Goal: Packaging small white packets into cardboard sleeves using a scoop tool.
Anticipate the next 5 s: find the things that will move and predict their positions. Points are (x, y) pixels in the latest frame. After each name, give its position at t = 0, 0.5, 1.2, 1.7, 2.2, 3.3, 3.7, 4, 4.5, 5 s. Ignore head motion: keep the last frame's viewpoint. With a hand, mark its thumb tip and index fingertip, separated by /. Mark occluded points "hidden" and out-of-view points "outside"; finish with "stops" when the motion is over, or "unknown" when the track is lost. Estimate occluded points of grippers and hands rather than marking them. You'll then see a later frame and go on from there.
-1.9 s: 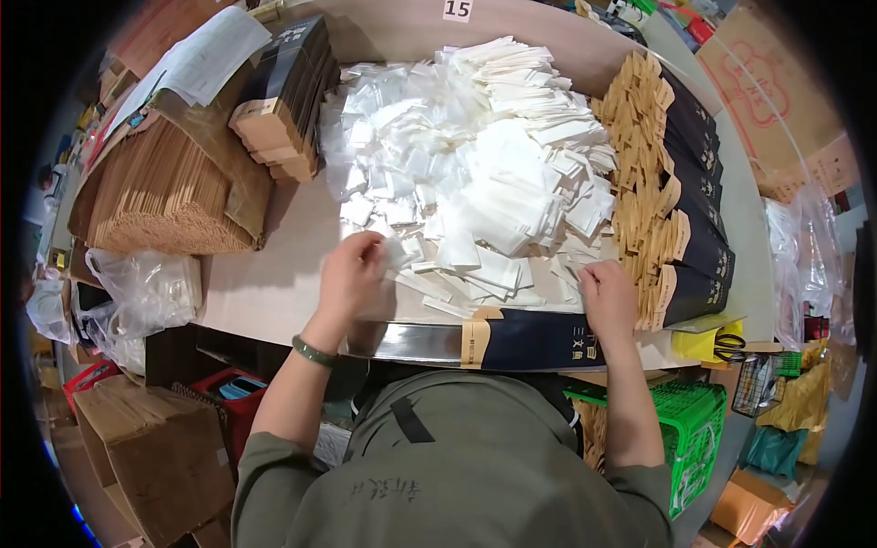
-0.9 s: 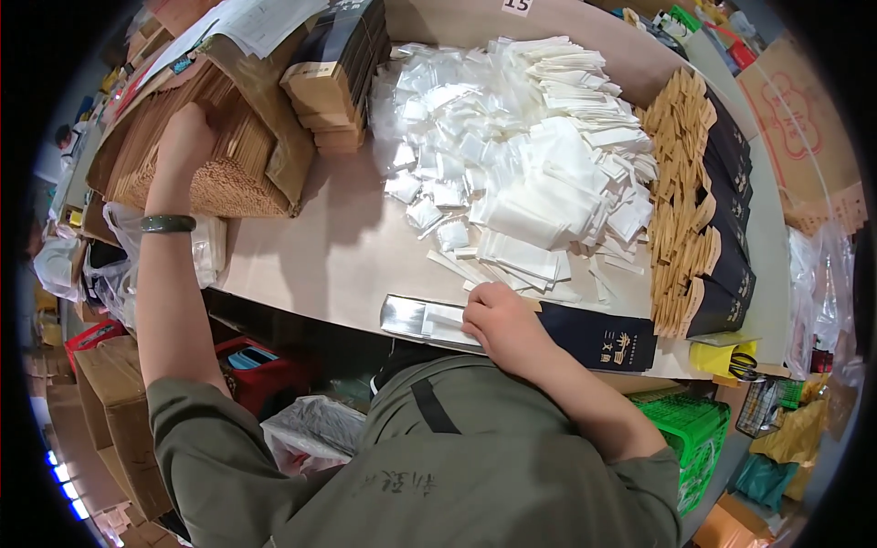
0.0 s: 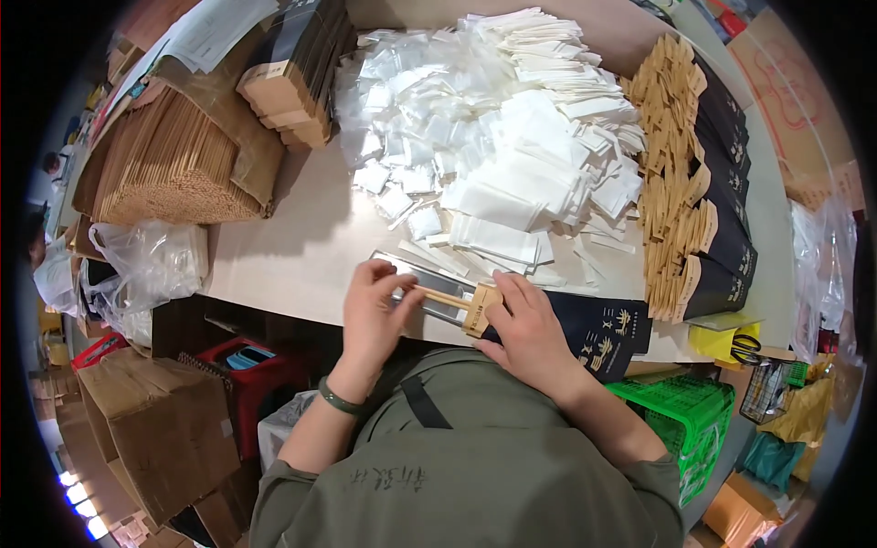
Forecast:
metal scoop: (428, 289) (447, 314) (462, 295) (443, 311) (410, 316) (410, 316) (410, 316) (410, 316) (410, 316) (436, 255)
navy and tan paper sleeve: (559, 333) (626, 325) hidden hidden hidden hidden hidden hidden hidden hidden
navy and tan paper sleeve: (596, 312) (596, 312) (587, 322) (592, 321) (566, 331) (566, 331) (566, 331) (565, 324) (558, 327) (731, 248)
pair of wooden chopsticks: hidden hidden hidden hidden hidden hidden (148, 140) (398, 321) (451, 295) hidden
folded white napkin: hidden hidden hidden hidden hidden (422, 318) (425, 314) (425, 314) (449, 310) hidden
left hand: (415, 296)/(414, 283) (412, 318)/(411, 284) (421, 332)/(409, 301) (397, 348)/(395, 295) (403, 230)/(393, 200) (182, 140)/(184, 135) (146, 179)/(147, 172) (321, 312)/(324, 313) (435, 308)/(438, 289) (397, 308)/(385, 289)
right hand: (484, 344)/(489, 313) (502, 320)/(507, 310) (489, 318)/(513, 313) (489, 311)/(499, 308) (587, 270)/(594, 265) (452, 322)/(453, 323) (455, 331)/(455, 310) (493, 355)/(496, 329) (477, 343)/(479, 311) (611, 232)/(620, 225)

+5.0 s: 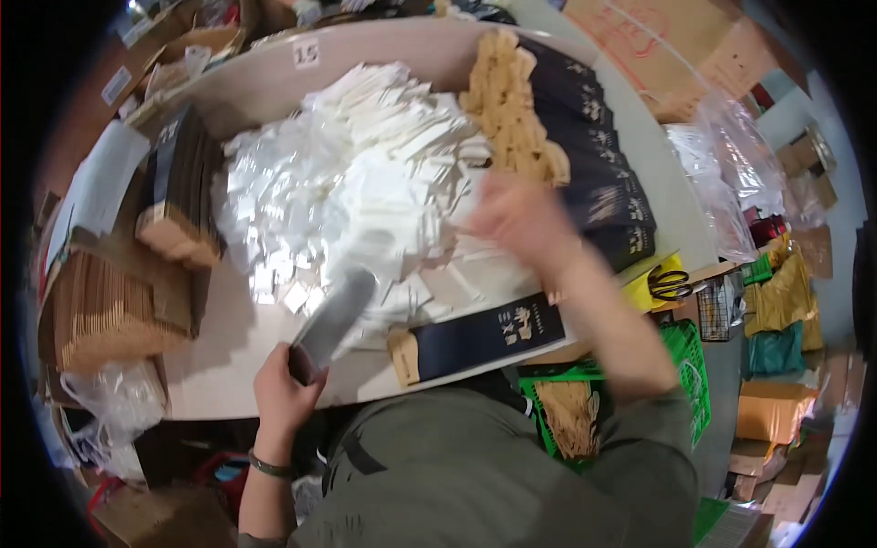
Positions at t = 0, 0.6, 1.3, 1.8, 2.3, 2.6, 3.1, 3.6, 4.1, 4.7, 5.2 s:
metal scoop: (332, 323) (354, 336) (286, 372) (286, 372) (286, 372) (286, 372) (286, 372) (286, 372) (338, 322) (357, 345) (342, 369)
navy and tan paper sleeve: (477, 340) (463, 328) (435, 348) (435, 348) (435, 348) (435, 348) (438, 337) (441, 351) (584, 209) hidden hidden
navy and tan paper sleeve: hidden hidden hidden hidden hidden hidden hidden (451, 331) (451, 331) (487, 331) (464, 339)
pair of wooden chopsticks: hidden hidden hidden hidden hidden (93, 272) (313, 367) hidden hidden hidden hidden
small clear-wrapped white packet: hidden hidden (308, 284) (351, 362) hidden hidden hidden hidden hidden hidden hidden
folded white napkin: hidden hidden hidden (387, 252) (329, 357) (324, 373) (336, 362) hidden hidden hidden hidden
left hand: (325, 378)/(308, 365) (347, 385)/(328, 361) (313, 297)/(302, 276) (343, 373)/(338, 348) (112, 281)/(108, 279) (99, 298)/(97, 286) (259, 382)/(260, 381) (361, 364)/(348, 338) (340, 380)/(321, 363) (345, 389)/(323, 357) (308, 323)/(289, 289)
right hand: (474, 245)/(482, 235) (406, 352)/(422, 352) (474, 279)/(483, 279) (386, 283)/(390, 278) (357, 360)/(355, 354) (343, 382)/(344, 369) (401, 381)/(397, 358) (395, 379)/(385, 349) (477, 241)/(496, 240) (407, 349)/(425, 350) (464, 274)/(472, 274)

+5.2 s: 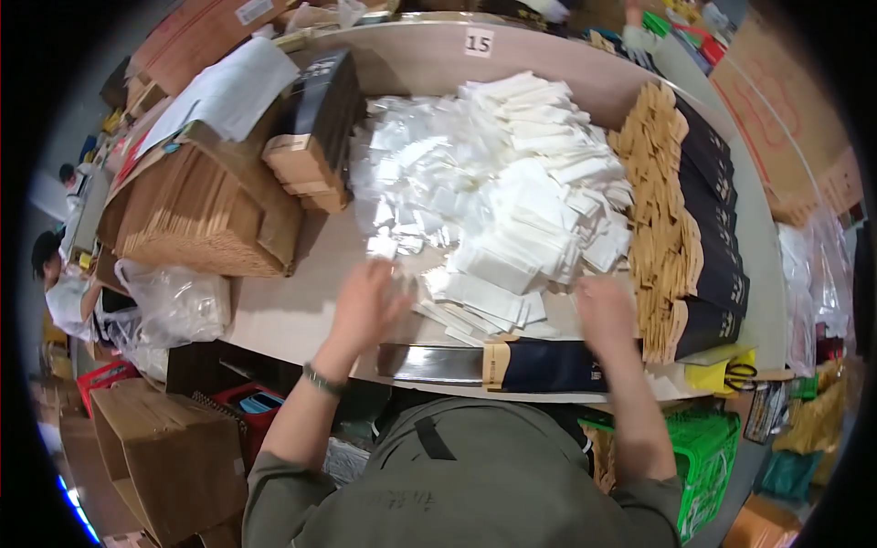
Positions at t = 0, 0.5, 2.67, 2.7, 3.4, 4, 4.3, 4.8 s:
metal scoop: (432, 364) (432, 364) (432, 364) (432, 364) (438, 307) (450, 344) (437, 366) (442, 366)
navy and tan paper sleeve: (548, 366) (548, 366) (555, 372) (559, 371) (707, 260) hidden hidden hidden
left hand: (406, 305)/(398, 267) (400, 316)/(391, 314) (437, 354)/(437, 344) (432, 348)/(432, 338) (420, 363)/(405, 346) (417, 375)/(408, 340) (399, 393)/(398, 344) (433, 351)/(435, 306)
right hand: (568, 304)/(575, 306) (599, 313)/(605, 308) (480, 390)/(487, 366) (483, 388)/(492, 364) (599, 299)/(610, 290) (492, 365)/(509, 367) (485, 366)/(495, 365) (514, 351)/(520, 351)

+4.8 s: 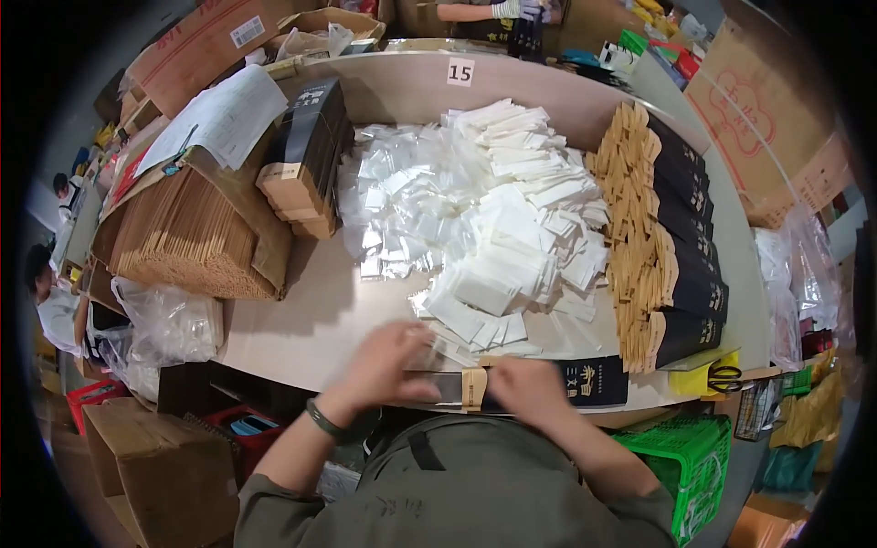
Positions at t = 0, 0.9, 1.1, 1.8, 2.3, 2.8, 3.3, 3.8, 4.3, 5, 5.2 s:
metal scoop: (432, 386) (412, 385) (412, 385) (412, 385) (412, 385) (412, 385) (414, 368) (426, 338) (435, 365) (433, 377) (420, 379)
navy and tan paper sleeve: (551, 384) (526, 398) (526, 398) (526, 398) (542, 386) (541, 388) (556, 402) (698, 258) hidden hidden hidden
navy and tan paper sleeve: hidden hidden hidden hidden hidden hidden (572, 387) (572, 387) (565, 382) (554, 382) (541, 383)
pair of wooden chopsticks: hidden hidden hidden hidden (177, 196) (409, 378) hidden hidden hidden hidden hidden
folded white napkin: hidden hidden (460, 297) (411, 383) (426, 384) (426, 384) hidden hidden hidden hidden hidden
left hand: (422, 372)/(424, 329) (369, 277)/(365, 267) (395, 337)/(391, 328) (207, 213)/(203, 206) (171, 230)/(170, 222) (362, 377)/(361, 373) (456, 410)/(458, 371) (417, 395)/(403, 376) (411, 405)/(396, 372) (433, 397)/(438, 353) (361, 317)/(357, 289)
right hand: (501, 371)/(507, 370) (501, 321)/(502, 317) (474, 315)/(478, 313) (437, 384)/(443, 381) (463, 398)/(466, 378) (477, 415)/(480, 391) (473, 406)/(468, 382) (609, 310)/(617, 286) (481, 384)/(498, 388) (476, 373)/(484, 374) (544, 335)/(551, 333)

